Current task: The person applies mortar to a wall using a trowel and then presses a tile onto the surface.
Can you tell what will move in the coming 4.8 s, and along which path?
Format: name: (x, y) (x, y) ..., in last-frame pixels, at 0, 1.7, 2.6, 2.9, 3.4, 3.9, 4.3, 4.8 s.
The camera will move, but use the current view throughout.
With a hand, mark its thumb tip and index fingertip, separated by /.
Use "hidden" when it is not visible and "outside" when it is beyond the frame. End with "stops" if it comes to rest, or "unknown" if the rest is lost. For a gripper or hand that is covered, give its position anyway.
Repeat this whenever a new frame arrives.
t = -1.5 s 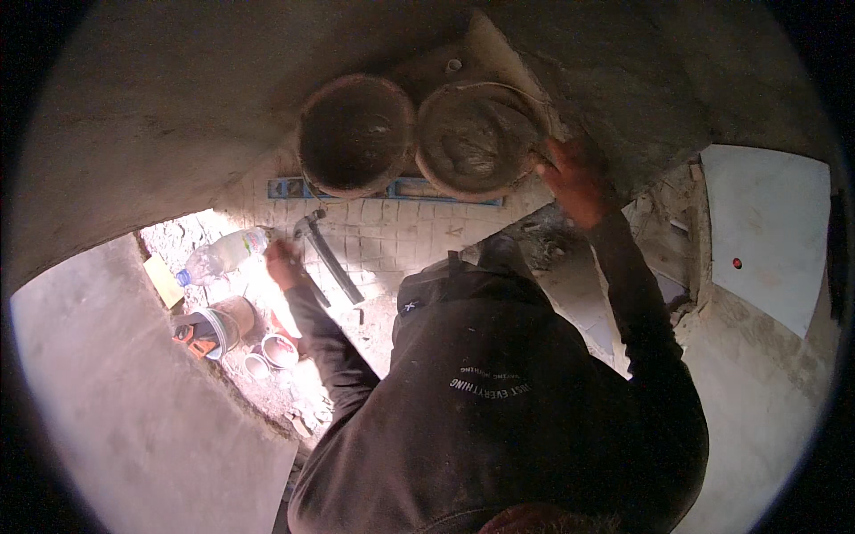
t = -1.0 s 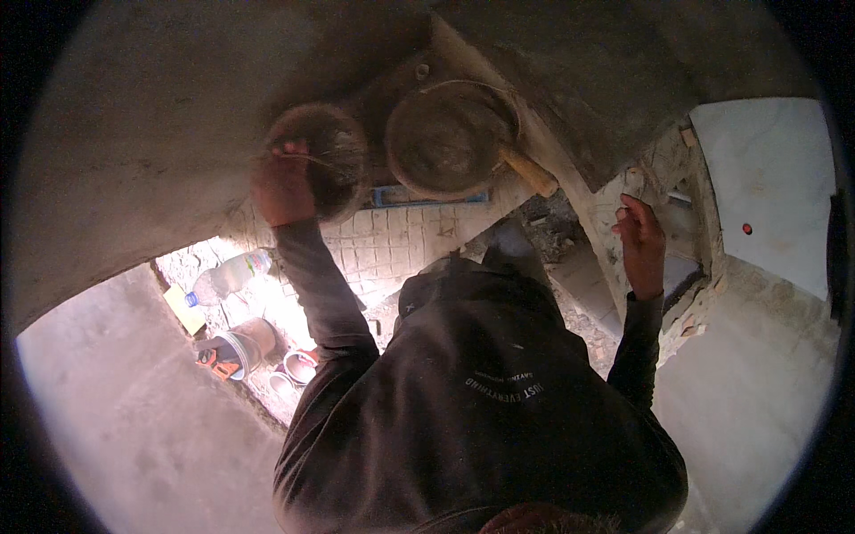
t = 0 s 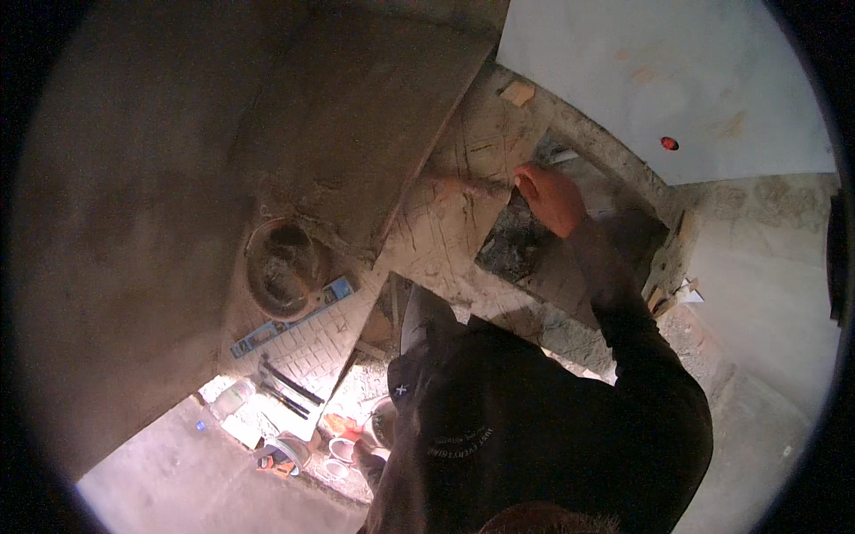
large white tile with mortar-coated back: (361, 133) (347, 129) (343, 142) (338, 137) (314, 131) (230, 84) (258, 18) (314, 103)
small putty-knife trowel with dark handle: hidden hidden hidden hidden hidden (347, 137) (316, 156) hidden
left hand: (349, 436)/(350, 434) (305, 282)/(302, 271) (328, 283)/(316, 274) (319, 272)/(302, 259) (259, 209)/(241, 203) (219, 49)/(254, 12) (273, 20)/outside (224, 127)/(209, 117)
right hand: (518, 181)/(516, 172) (450, 85)/(441, 93) (453, 120)/(448, 125) (460, 108)/(456, 114) (463, 83)/(455, 92) (488, 58)/(473, 70) (337, 163)/(340, 163) (298, 207)/(296, 191)

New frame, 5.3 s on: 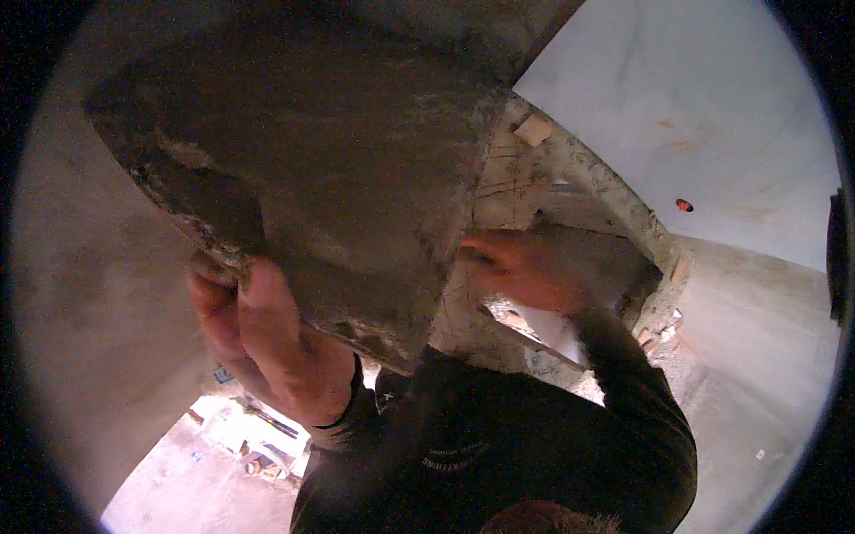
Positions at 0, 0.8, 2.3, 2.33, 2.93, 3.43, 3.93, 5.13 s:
large white tile with mortar-coated back: (321, 174) (306, 170) (317, 165) (323, 160) (318, 166) (326, 158) (330, 158) (331, 154)
small putty-knife trowel with dark handle: hidden hidden (484, 46) (481, 46) (409, 43) (312, 19) (280, 11) (283, 23)
left hand: (248, 280)/(227, 235) (258, 290)/(248, 255) (322, 326)/(302, 314) (323, 324)/(302, 313) (311, 322)/(298, 307) (328, 319)/(316, 299) (332, 317)/(324, 296) (334, 309)/(328, 287)
right hand: (474, 277)/(464, 249) (493, 21)/(490, 8) (511, 64)/(512, 55) (509, 71)/(509, 59) (481, 87)/(471, 62) (364, 16)/(356, 7) outside (354, 8)/(335, 5)

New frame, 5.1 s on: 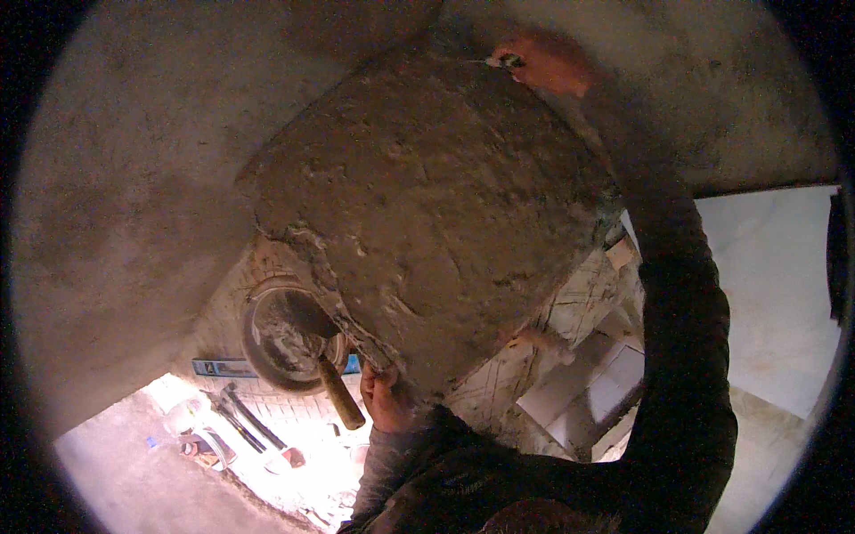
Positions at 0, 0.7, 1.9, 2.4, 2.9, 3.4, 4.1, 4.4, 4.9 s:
large white tile with mortar-coated back: (430, 207) (429, 217) (434, 229) (422, 230) (414, 240) (420, 225) (425, 224) (426, 211) (427, 222)
small putty-knife trowel with dark handle: (494, 61) (471, 48) (369, 106) (302, 128) (355, 185) (483, 296) (586, 218) (576, 268) (498, 263)
left hand: (388, 371)/(383, 345) (394, 373)/(390, 348) (376, 355)/(388, 333) (384, 358)/(383, 331) (357, 355)/(384, 323) (364, 352)/(383, 321) (376, 353)/(368, 327) (388, 349)/(364, 326) (361, 352)/(376, 321)
right hand: (510, 64)/(491, 49) (471, 31)/(467, 28) (393, 124)/(397, 108) (330, 142)/(331, 122) (387, 198)/(383, 177) (515, 309)/(494, 271) (601, 251)/(605, 225) (584, 298)/(592, 269) (570, 275)/(546, 249)

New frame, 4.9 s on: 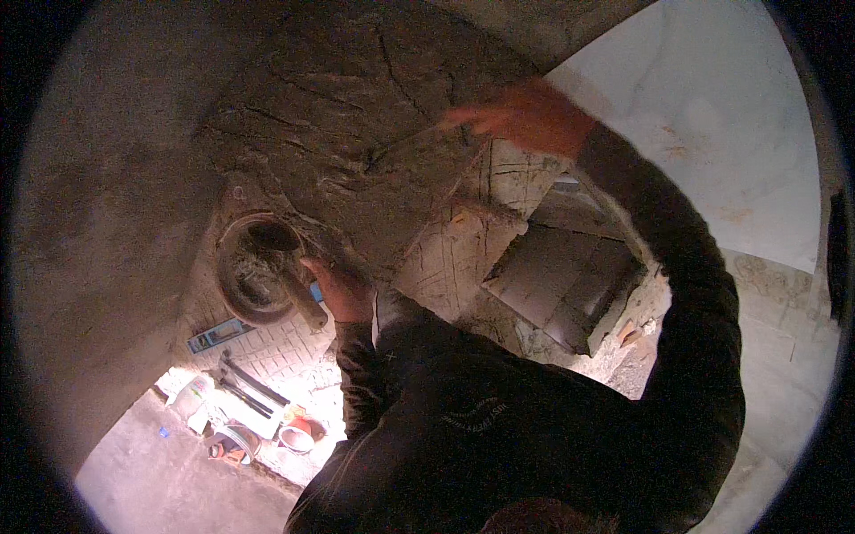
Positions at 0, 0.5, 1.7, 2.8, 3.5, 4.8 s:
small putty-knife trowel with dark handle: (421, 136) (436, 63) (514, 123) (484, 140) (479, 240) (455, 166)
left hand: (319, 257)/(332, 231) (304, 257)/(321, 226) stops
right hand: (493, 134)/(463, 114) (472, 84)/(461, 60) (526, 152)/(533, 122) (505, 165)/(493, 129) (497, 271)/(491, 243) (482, 195)/(470, 160)

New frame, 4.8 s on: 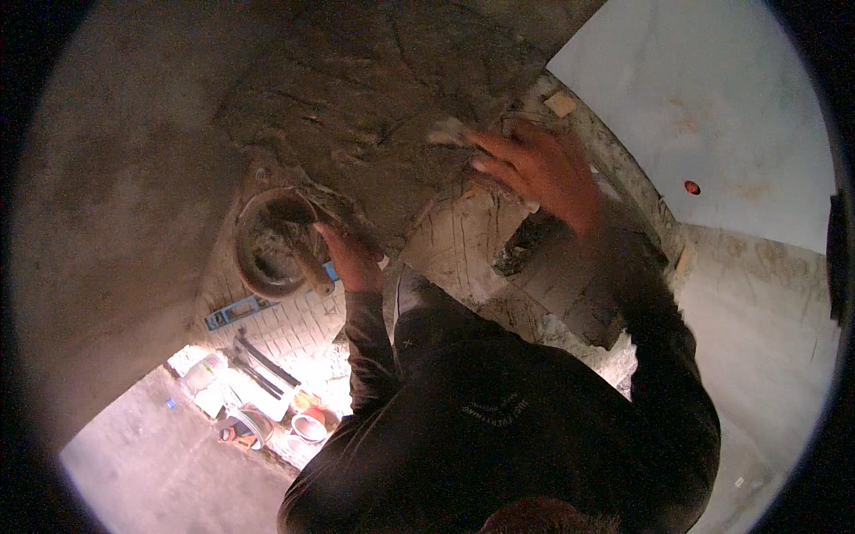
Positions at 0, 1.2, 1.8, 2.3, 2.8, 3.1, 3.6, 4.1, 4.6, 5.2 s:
large white tile with mortar-coated back: (377, 109) (367, 120) (378, 110) (372, 107) (380, 114) (378, 96) (378, 92) (400, 85) (393, 96) (365, 97)
small putty-knife trowel with dark handle: (460, 135) (457, 53) (418, 3) (429, 18) (500, 76) (511, 55) (498, 187) (493, 204) (425, 256) hidden
left hand: (318, 224)/(343, 200) (315, 225)/(342, 196) (321, 228)/(348, 206) (327, 229)/(353, 212) (338, 227)/(355, 214) (322, 221)/(338, 201) (331, 225)/(307, 200) (299, 191)/(313, 153) (350, 127)/(348, 120) (339, 156)/(365, 147)
right hand: (487, 163)/(475, 129) (494, 63)/(488, 57) (437, 4)/outside (442, 22)/(443, 13) (515, 96)/(510, 74) (538, 93)/(539, 67) (520, 219)/(521, 188) (503, 242)/(510, 213) (433, 269)/(428, 253) (329, 250)/(329, 216)

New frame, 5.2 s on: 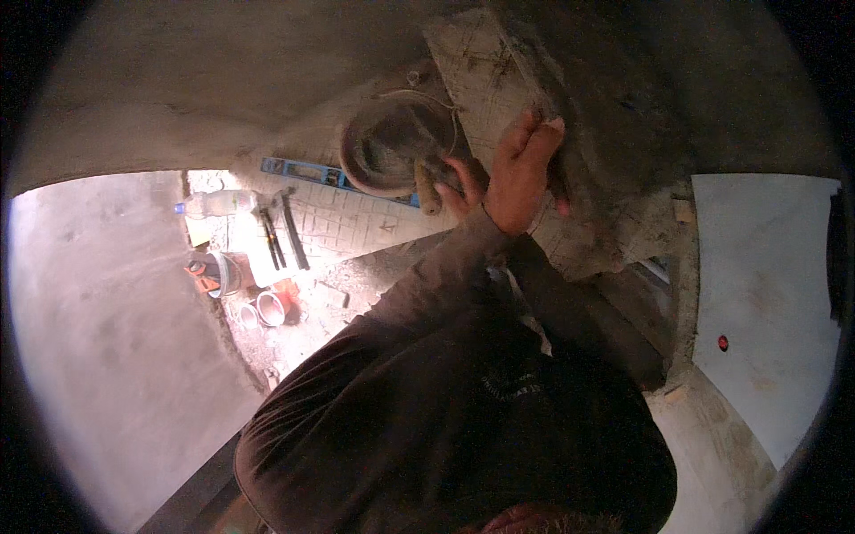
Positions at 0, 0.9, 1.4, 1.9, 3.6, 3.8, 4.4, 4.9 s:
large white tile with mortar-coated back: (601, 100) (618, 82) (627, 73) (583, 70) (761, 101) (743, 36) (767, 49) (769, 57)
left hand: (557, 122)/(571, 130) (528, 147)/(531, 112) (553, 135)/(542, 76) outside unknown
right hand: (449, 179)/(464, 153) (575, 226)/(588, 217) (589, 211)/(597, 212) (566, 229)/(579, 216) unknown

